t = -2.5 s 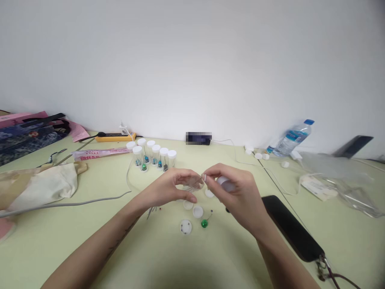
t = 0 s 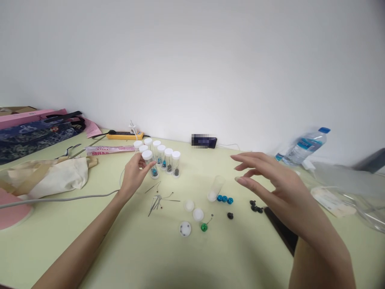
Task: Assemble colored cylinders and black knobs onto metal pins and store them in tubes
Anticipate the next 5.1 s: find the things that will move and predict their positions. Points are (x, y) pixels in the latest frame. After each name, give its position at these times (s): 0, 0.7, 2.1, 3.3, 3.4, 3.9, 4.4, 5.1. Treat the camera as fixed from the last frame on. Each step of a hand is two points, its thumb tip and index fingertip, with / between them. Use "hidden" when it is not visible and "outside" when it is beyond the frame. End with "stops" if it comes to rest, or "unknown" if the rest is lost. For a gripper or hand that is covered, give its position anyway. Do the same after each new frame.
green cylinder with bent metal pin: (204, 227) (204, 227) (204, 227) (204, 226) (205, 225) (197, 220) stops
left hand: (155, 162)/(148, 160) (154, 163)/(145, 153) (194, 221)/(194, 219) (144, 188)/(150, 189) (142, 190)/(149, 189) (160, 188)/(165, 190) (160, 187)/(161, 183) (142, 197)/(147, 195)
right hand: (240, 176)/(232, 159) (234, 192)/(222, 176) (264, 202)/(252, 197) (208, 229)/(205, 229) (209, 226)/(206, 228) (201, 220)/(197, 221) (212, 214)/(210, 215) (209, 221)/(204, 224)

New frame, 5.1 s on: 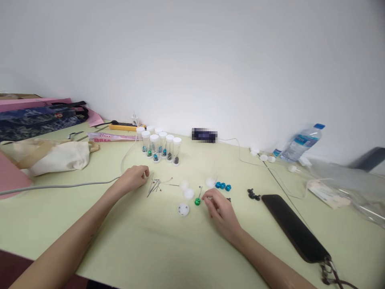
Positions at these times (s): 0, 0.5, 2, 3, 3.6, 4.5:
thin silver metal tool: hidden hidden (206, 220) (215, 198) (215, 197) (208, 200)
left hand: (141, 179)/(146, 178) (155, 176)/(156, 183) (200, 232)/(202, 228) (188, 188)/(187, 192) (198, 201)/(199, 195) (165, 174)/(167, 175)
right hand: (207, 198)/(202, 202) (208, 199)/(204, 204) (208, 207)/(204, 223) (214, 197)/(212, 214) (217, 196)/(211, 196) (211, 201)/(210, 208)

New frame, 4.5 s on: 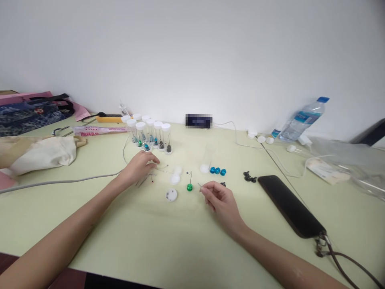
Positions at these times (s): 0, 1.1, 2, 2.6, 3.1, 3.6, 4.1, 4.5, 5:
white lid holding small metal parts: (171, 195) (170, 195) (186, 204) (188, 208) (189, 209) (188, 208) stops
thin silver metal tool: (200, 186) (226, 166) (193, 205) stops
left hand: (156, 164)/(159, 165) (179, 179)/(175, 182) (187, 210)/(193, 206) (190, 214)/(195, 209) (191, 216)/(197, 209) (190, 215)/(196, 209) (190, 215)/(196, 209) (188, 212)/(195, 206) (188, 212)/(194, 206)
right hand: (202, 187)/(203, 194) (232, 170)/(230, 170) (202, 205)/(195, 207) (201, 205)/(197, 210) (200, 205)/(196, 211) (202, 206)/(197, 210) (201, 206)/(196, 209) (207, 206)/(201, 209) (205, 207)/(198, 208)

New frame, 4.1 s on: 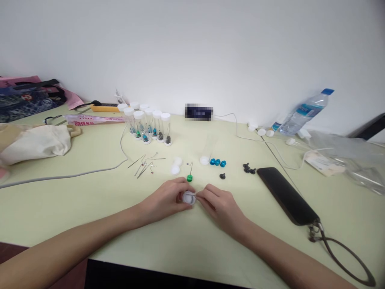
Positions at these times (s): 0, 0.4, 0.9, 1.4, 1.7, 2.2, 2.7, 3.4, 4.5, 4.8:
green cylinder with bent metal pin: (189, 177) (189, 177) (189, 177) (189, 177) (189, 177) (189, 177) (189, 177) (189, 178) (186, 169) (187, 171)
thin silver metal tool: (194, 195) (195, 192) (194, 193) (194, 194) (193, 195) (194, 195) (194, 194) (206, 176) (196, 172) (195, 174)
left hand: (191, 204)/(196, 199) (189, 201)/(196, 196) (189, 202)/(195, 196) (189, 201)/(194, 198) (189, 200)/(194, 196) (189, 200)/(194, 194) (189, 201)/(191, 192) (186, 179)/(187, 177) (191, 173)/(196, 170) (190, 170)/(193, 170)
right hand: (201, 196)/(197, 199) (207, 196)/(201, 199) (205, 197)/(198, 198) (204, 198)/(198, 199) (204, 198)/(198, 200) (204, 198)/(198, 200) (202, 194)/(198, 198) (209, 178)/(210, 183) (203, 175)/(203, 179) (202, 177)/(202, 181)

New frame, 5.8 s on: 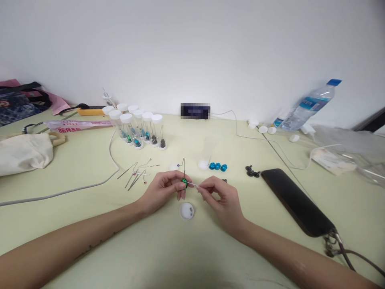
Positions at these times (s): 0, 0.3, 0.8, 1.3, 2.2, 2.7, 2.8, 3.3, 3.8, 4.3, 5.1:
right hand: (202, 189)/(201, 194) (199, 189)/(200, 195) (196, 189)/(198, 194) (197, 190)/(192, 186) (201, 189)/(192, 187) (201, 190)/(192, 189) (200, 191)/(192, 190) (199, 191)/(194, 183) (200, 190)/(193, 185) stops

